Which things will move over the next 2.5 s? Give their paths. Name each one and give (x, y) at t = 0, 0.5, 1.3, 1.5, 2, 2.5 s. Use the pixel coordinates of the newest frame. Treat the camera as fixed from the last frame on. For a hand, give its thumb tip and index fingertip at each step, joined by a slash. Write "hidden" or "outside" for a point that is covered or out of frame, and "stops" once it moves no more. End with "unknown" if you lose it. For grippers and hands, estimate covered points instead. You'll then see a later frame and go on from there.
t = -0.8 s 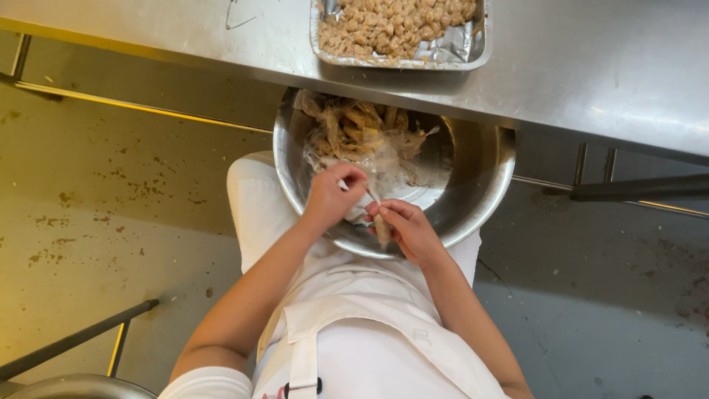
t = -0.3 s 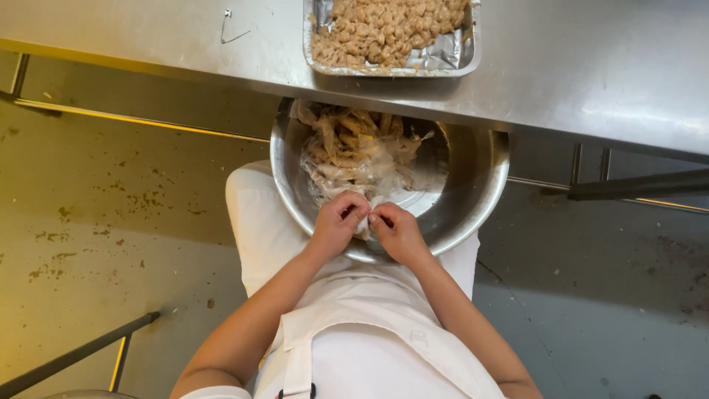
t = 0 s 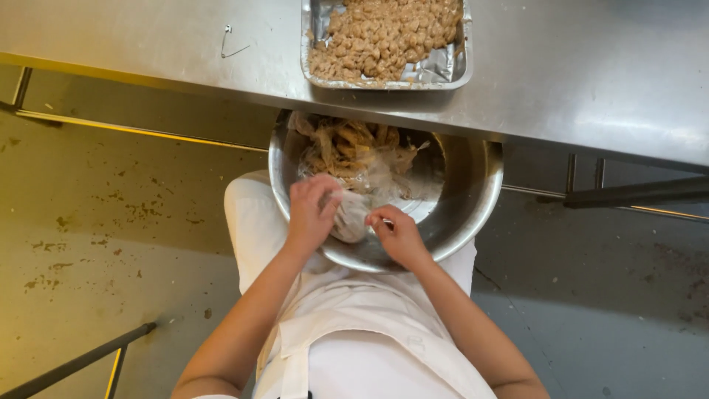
small tan food piece in clear plastic wrap: (346, 203) outside hidden hidden hidden hidden
small tan food piece in clear plastic wrap: hidden hidden (385, 233) (376, 233) (389, 233) (430, 174)
left hand: (342, 197)/(339, 189) (370, 51)/outside (389, 188)/(397, 178) (376, 164)/(381, 179) (379, 217)/(397, 196) (409, 160)/(411, 154)
right hand: (373, 219)/(367, 218) (399, 156)/(390, 156) (396, 196)/(388, 200) (388, 206)/(381, 210) (386, 204)/(377, 215) (474, 224)/(459, 234)

